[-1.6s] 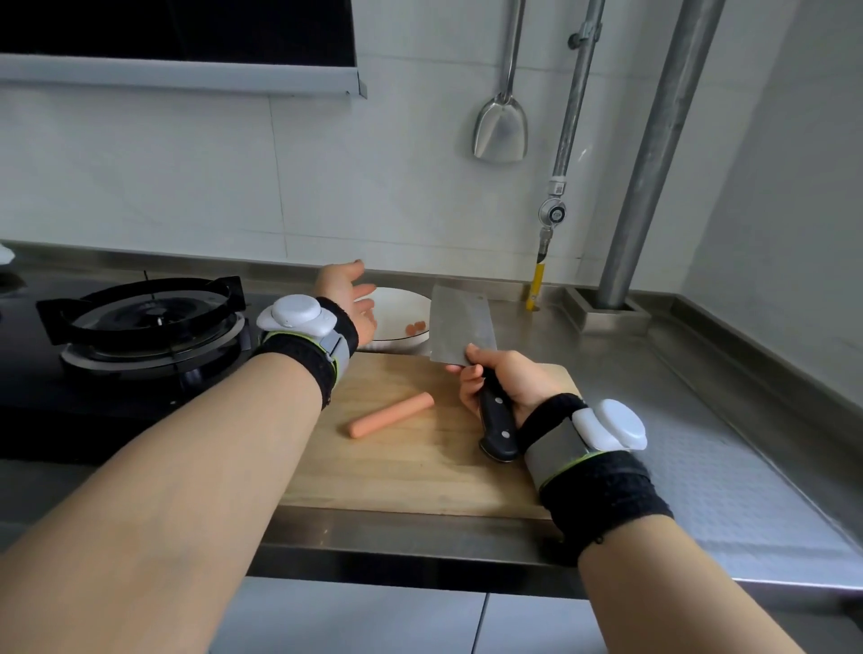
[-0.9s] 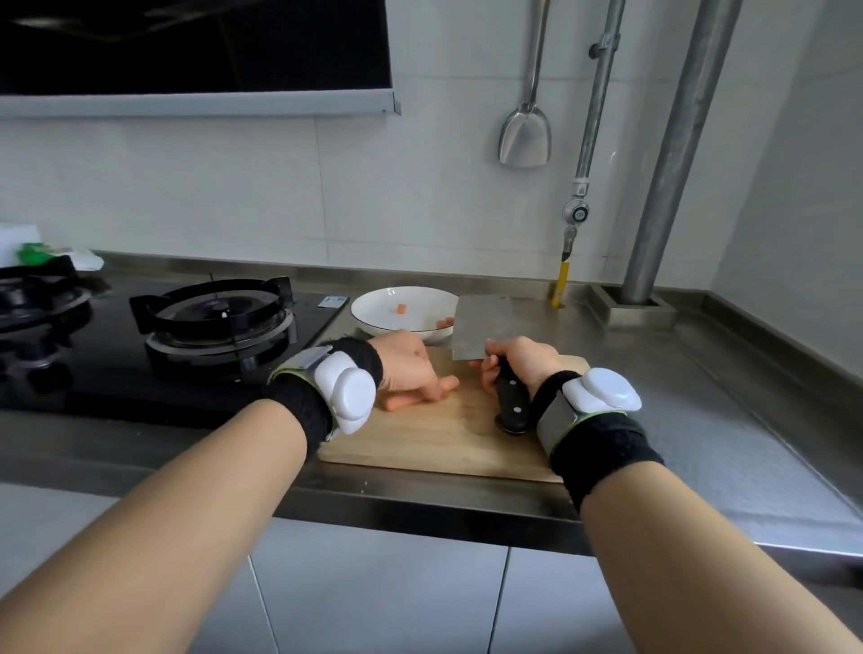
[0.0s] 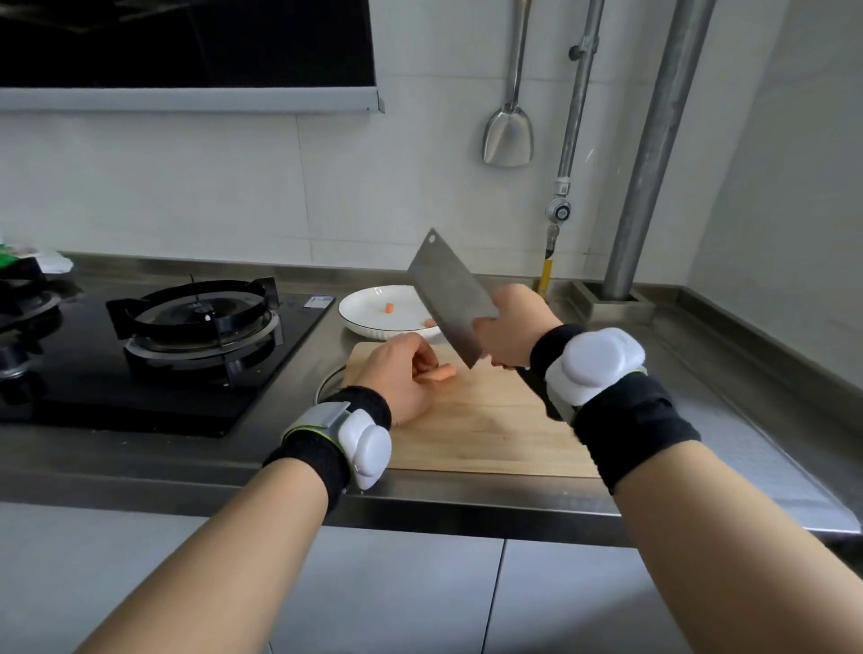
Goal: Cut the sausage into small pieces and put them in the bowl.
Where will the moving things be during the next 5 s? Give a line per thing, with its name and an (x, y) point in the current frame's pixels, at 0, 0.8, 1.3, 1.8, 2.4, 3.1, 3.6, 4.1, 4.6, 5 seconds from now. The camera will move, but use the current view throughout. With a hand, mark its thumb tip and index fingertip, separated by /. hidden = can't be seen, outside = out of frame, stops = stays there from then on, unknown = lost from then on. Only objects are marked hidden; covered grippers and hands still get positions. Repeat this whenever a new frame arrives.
steel cleaver with black handle: (465, 310) (444, 335) (447, 332) (448, 338) (449, 350) (449, 336) (446, 342) (447, 351) (449, 352) (447, 339)
right hand: (482, 320)/(484, 331) (469, 343)/(477, 349) (475, 338)/(478, 344) (476, 343)/(480, 349) (477, 353)/(483, 361) (480, 347)/(481, 353) (476, 348)/(479, 353) (474, 355)/(479, 366) (476, 359)/(481, 369) (478, 351)/(482, 359)

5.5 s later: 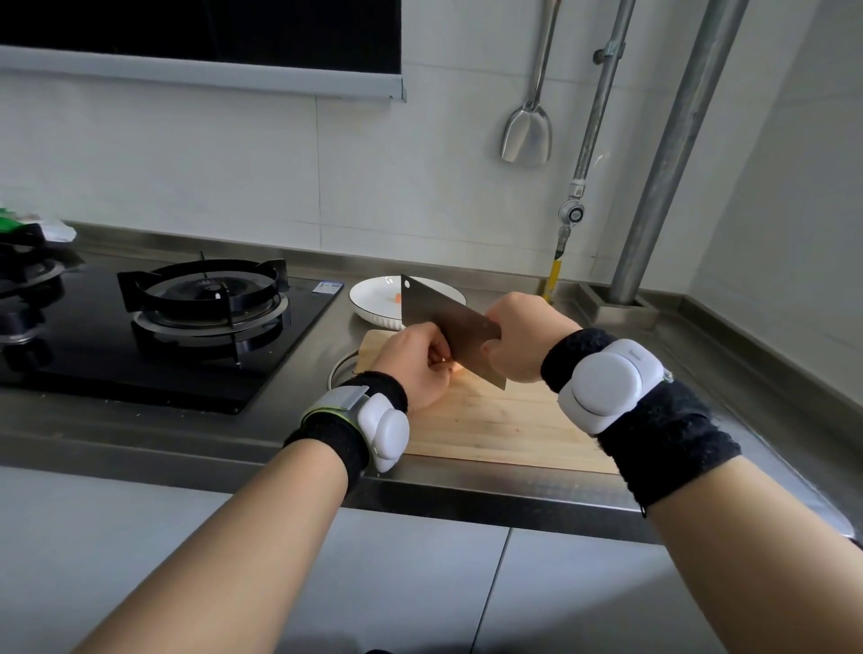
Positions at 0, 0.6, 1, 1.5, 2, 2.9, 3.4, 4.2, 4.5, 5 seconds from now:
steel cleaver with black handle: (464, 333) (463, 341) (466, 343) (464, 331) (464, 335) (465, 345) (482, 326) (508, 345) (515, 341) (518, 338)
pink sausage stick: (449, 367) (448, 368) (447, 367) (449, 367) (449, 369) (446, 369) (437, 360) (430, 365) stops
left hand: (444, 362)/(446, 357) (450, 364)/(444, 358) (453, 361)/(439, 356) (448, 361)/(435, 359) (448, 362)/(437, 360) (448, 365)/(438, 361) (432, 361)/(433, 355) (420, 318)/(426, 323) (453, 272)/(480, 306) (484, 319)/(491, 311)
right hand: (496, 343)/(497, 351) (491, 348)/(495, 355) (491, 353)/(488, 355) (493, 341)/(496, 346) (493, 345)/(495, 350) (490, 353)/(492, 360) (509, 338)/(511, 355) (515, 360)/(513, 363) (519, 357)/(520, 359) (522, 355)/(517, 358)

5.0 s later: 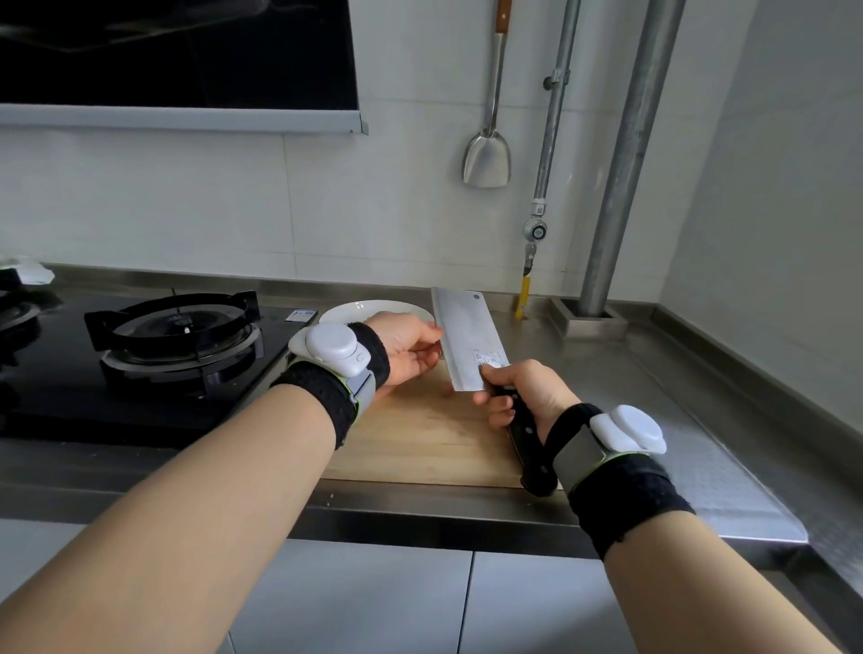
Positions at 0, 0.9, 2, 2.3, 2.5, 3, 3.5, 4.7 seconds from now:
steel cleaver with black handle: (476, 357) (494, 371) (490, 370) (515, 347) (528, 343) (550, 401) (516, 404) (442, 342)
handful of cut sausage pieces: (435, 378) (435, 378) (439, 379) (439, 383) (446, 384) (472, 386) (482, 388) (383, 333)
left hand: (441, 341)/(448, 333) (410, 360)/(421, 364) (433, 364)/(442, 375) (422, 390)/(448, 384) (440, 388)/(453, 384) (474, 400)/(476, 387) (471, 400)/(483, 378) (364, 319)/(378, 317)
right hand: (480, 374)/(477, 377) (492, 377)/(492, 380) (490, 376)/(490, 382) (514, 351)/(515, 360) (529, 349)/(527, 357) (563, 413)/(558, 410) (527, 415)/(523, 413) (444, 349)/(440, 354)

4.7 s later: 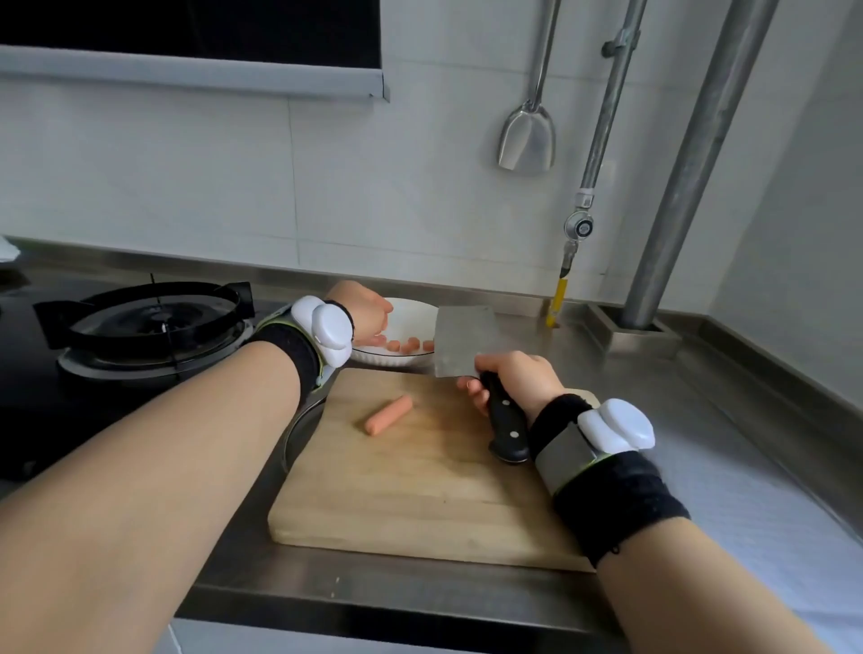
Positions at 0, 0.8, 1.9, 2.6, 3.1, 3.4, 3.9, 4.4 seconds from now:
steel cleaver with black handle: (473, 357) (489, 371) (445, 372) (448, 380) (447, 386) (446, 391) (449, 388) (445, 373)
pink sausage stick: (390, 414) (421, 407) (437, 416) stops
left hand: (378, 324)/(395, 322) (442, 415)/(427, 402) (423, 416)/(423, 411) (434, 413)/(429, 411) (436, 416)/(430, 411) (436, 420)/(430, 410) (439, 415)/(424, 409) (434, 411)/(420, 412)
right hand: (476, 367)/(471, 373) (492, 376)/(485, 386) (479, 378)/(487, 395) (484, 386)/(488, 400) (482, 394)/(485, 404) (480, 399)/(482, 407) (482, 400)/(480, 405) (485, 385)/(487, 392)

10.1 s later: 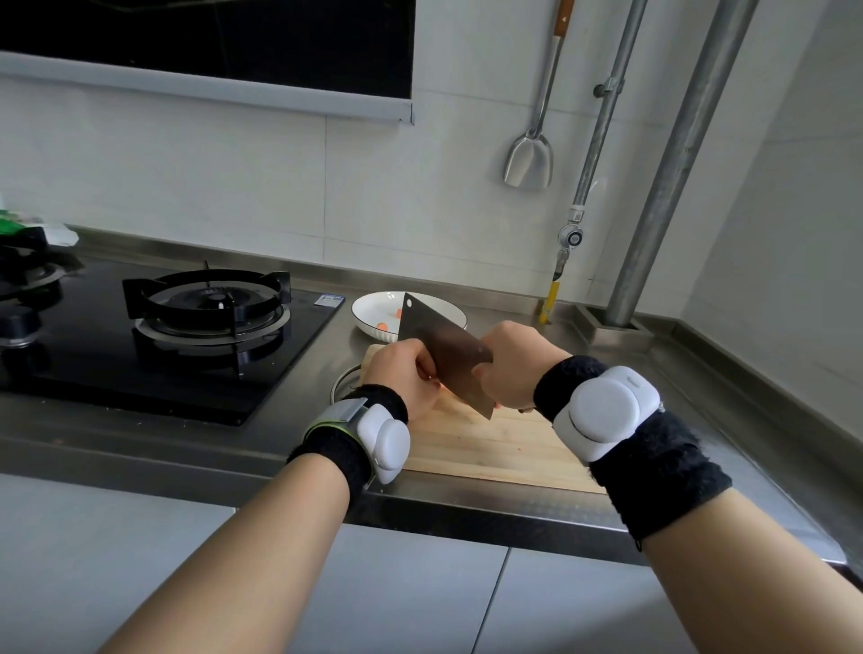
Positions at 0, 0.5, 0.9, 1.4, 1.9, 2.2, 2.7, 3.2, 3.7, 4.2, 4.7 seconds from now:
steel cleaver with black handle: (456, 355) (454, 362) (469, 361) (496, 378) (512, 363) (512, 364) (520, 374) (518, 413) (497, 374) (474, 338) (514, 329)
handful of cut sausage pieces: (466, 390) (466, 390) (466, 390) (466, 390) (466, 390) (466, 390) (466, 390) (474, 395) (471, 358) (420, 310) (435, 325)
left hand: (430, 382)/(430, 380) (429, 383)/(431, 378) (428, 382)/(433, 378) (427, 384)/(435, 374) (434, 336)/(443, 343) (453, 287)/(490, 329) (418, 333)/(429, 320) (467, 396)/(469, 363) (449, 355)/(477, 347) (407, 297)/(429, 298) (438, 308)/(444, 314)
right hand: (483, 364)/(485, 372) (485, 373)/(485, 380) (491, 369)/(500, 378) (506, 387)/(497, 390) (520, 381)/(517, 383) (518, 380)/(512, 382) (526, 386)/(514, 387) (526, 414)/(522, 422) (495, 379)/(488, 386) (477, 342)/(465, 354) (513, 332)/(506, 337)

